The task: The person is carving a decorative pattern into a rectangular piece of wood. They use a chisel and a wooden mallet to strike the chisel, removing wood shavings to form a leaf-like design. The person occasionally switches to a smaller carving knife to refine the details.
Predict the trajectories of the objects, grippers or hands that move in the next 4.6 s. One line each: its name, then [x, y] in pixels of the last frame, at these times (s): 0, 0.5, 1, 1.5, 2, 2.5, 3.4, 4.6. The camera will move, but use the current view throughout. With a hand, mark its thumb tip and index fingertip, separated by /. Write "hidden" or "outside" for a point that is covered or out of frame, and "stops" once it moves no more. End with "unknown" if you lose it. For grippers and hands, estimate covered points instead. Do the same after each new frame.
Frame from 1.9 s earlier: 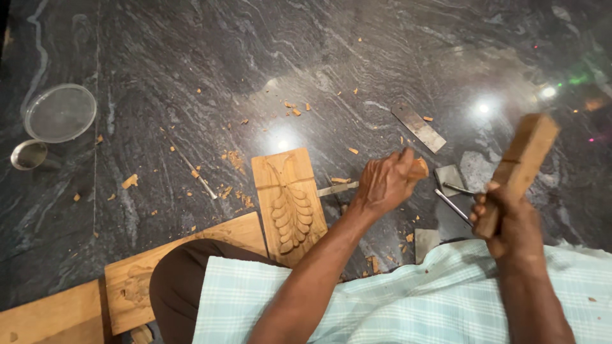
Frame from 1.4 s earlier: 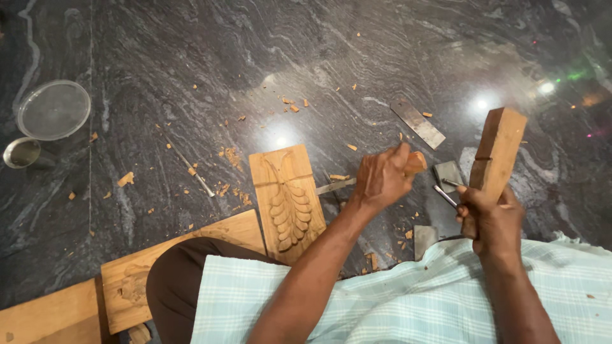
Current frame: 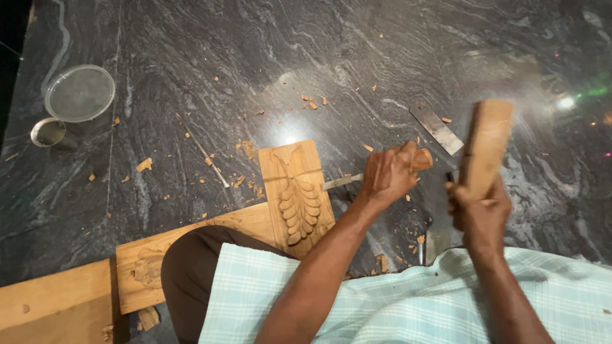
wooden-handled chisel: [379, 173] [378, 174] [376, 174] [374, 173] [405, 159] [382, 166] [374, 163] [367, 162]
wooden block mallet: [482, 161] [465, 167] [474, 164] [444, 171] [496, 157] [501, 160] [446, 162] [453, 154]
left hand: [411, 166]/[409, 156] [407, 162]/[407, 156] [405, 163]/[405, 153] [403, 164]/[403, 155] [454, 155]/[448, 149] [418, 156]/[420, 148] [404, 153]/[406, 146] [398, 153]/[398, 141]
right hand: [449, 189]/[463, 175] [446, 194]/[463, 173] [444, 193]/[458, 176] [438, 197]/[452, 174] [460, 178]/[476, 173] [467, 178]/[479, 176] [442, 187]/[462, 167] [430, 182]/[453, 157]

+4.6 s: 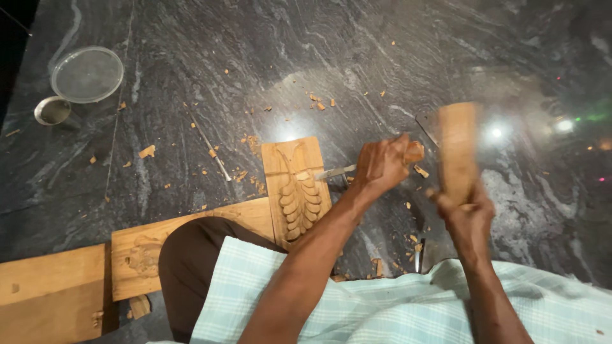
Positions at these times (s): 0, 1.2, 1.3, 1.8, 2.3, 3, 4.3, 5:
wooden-handled chisel: [371, 164] [367, 162] [367, 162] [367, 160] [364, 160] [369, 162] [360, 157] [365, 147]
wooden block mallet: [459, 162] [441, 161] [465, 155] [440, 158] [434, 161] [479, 151] [465, 158] [455, 157]
left hand: [403, 157]/[404, 146] [403, 156]/[405, 145] [401, 155]/[404, 146] [398, 150]/[402, 145] [395, 154]/[398, 145] [401, 155]/[404, 146] [387, 154]/[390, 145] [412, 138]/[406, 143]
right hand: [433, 188]/[458, 165] [435, 188]/[452, 168] [433, 184]/[452, 167] [430, 185]/[447, 166] [429, 185]/[445, 165] [442, 178]/[462, 168] [419, 186]/[436, 174] [422, 182]/[439, 171]

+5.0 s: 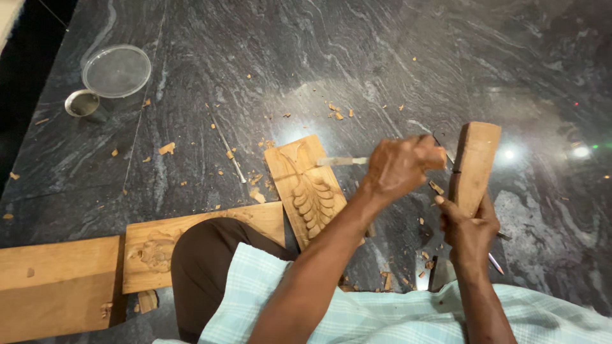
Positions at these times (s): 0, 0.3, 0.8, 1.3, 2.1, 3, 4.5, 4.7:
wooden-handled chisel: [382, 160] [376, 161] [369, 153] [365, 149] [347, 137] [268, 166] [422, 206] [419, 201]
wooden block mallet: [473, 177] [477, 175] [475, 132] [453, 130] [443, 121] [364, 195] [551, 223] [544, 218]
wood panel with leaf carving: [312, 195] [312, 195] [313, 199] [313, 198] [313, 195] [323, 201] [318, 198] [318, 198]
left hand: [431, 154]/[424, 158] [410, 156]/[411, 147] [401, 139]/[400, 128] [394, 135]/[394, 125] [379, 114]/[377, 104] [306, 139]/[283, 136] [461, 210]/[460, 199] [462, 204]/[459, 191]
right hand: [438, 198]/[456, 190] [442, 198]/[462, 187] [448, 171]/[470, 146] [444, 165]/[458, 134] [429, 162]/[448, 134] [354, 234]/[375, 219] [518, 231]/[522, 238] [512, 226]/[516, 232]

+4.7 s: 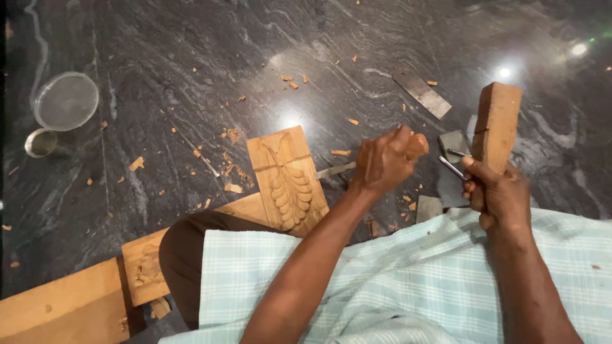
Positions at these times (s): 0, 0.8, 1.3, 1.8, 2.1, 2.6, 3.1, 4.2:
wooden block mallet: [494, 143] [493, 140] [492, 139] [449, 145] [444, 146] [436, 148] [466, 139] [471, 138]
left hand: [414, 152]/[406, 140] [414, 151]/[407, 138] [411, 147]/[407, 135] [406, 143]/[402, 135] [404, 144]/[399, 135] [398, 141]/[394, 134] [407, 145]/[405, 138] [400, 140]/[399, 135]
right hand: [467, 160]/[474, 164] [466, 160]/[474, 159] [465, 159]/[474, 157] [445, 178]/[466, 143] [436, 179]/[456, 146] [431, 181]/[449, 148] [441, 170]/[452, 148] [440, 173]/[454, 149]

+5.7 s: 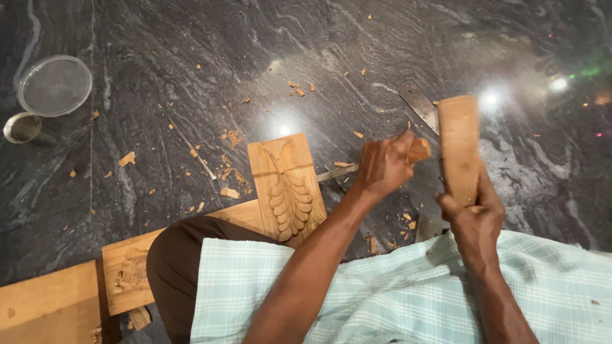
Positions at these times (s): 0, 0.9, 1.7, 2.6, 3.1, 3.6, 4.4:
wooden block mallet: [460, 159] [457, 161] [481, 164] [475, 158] [491, 156] [479, 158] [448, 162]
right hand: [442, 195]/[465, 161] [441, 197]/[449, 172] [455, 191]/[465, 178] [447, 193]/[470, 164] [452, 190]/[473, 165] [447, 189]/[470, 164] [438, 194]/[465, 167]

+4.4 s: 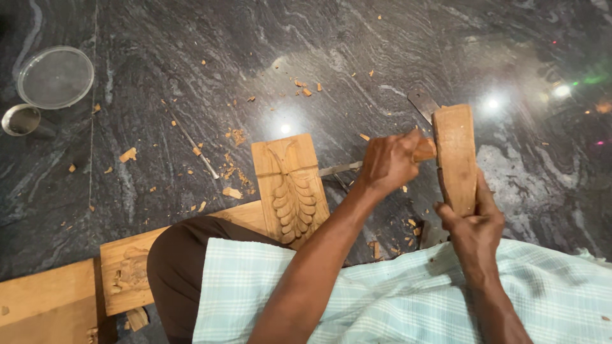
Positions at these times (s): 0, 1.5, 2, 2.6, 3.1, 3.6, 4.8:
wooden block mallet: [457, 167] [481, 167] [499, 155] [449, 156] [493, 151] [519, 153] [485, 156]
left hand: [411, 154]/[414, 146] [423, 164]/[429, 155] [408, 152]/[409, 142] [400, 149]/[402, 138] [423, 157]/[426, 148] [404, 151]/[405, 141] [412, 160]/[412, 147]
right hand: [446, 199]/[474, 173] [451, 194]/[469, 173] [460, 190]/[479, 169] [441, 190]/[449, 163] [456, 177]/[468, 176] [461, 178]/[484, 170] [447, 181]/[466, 173]

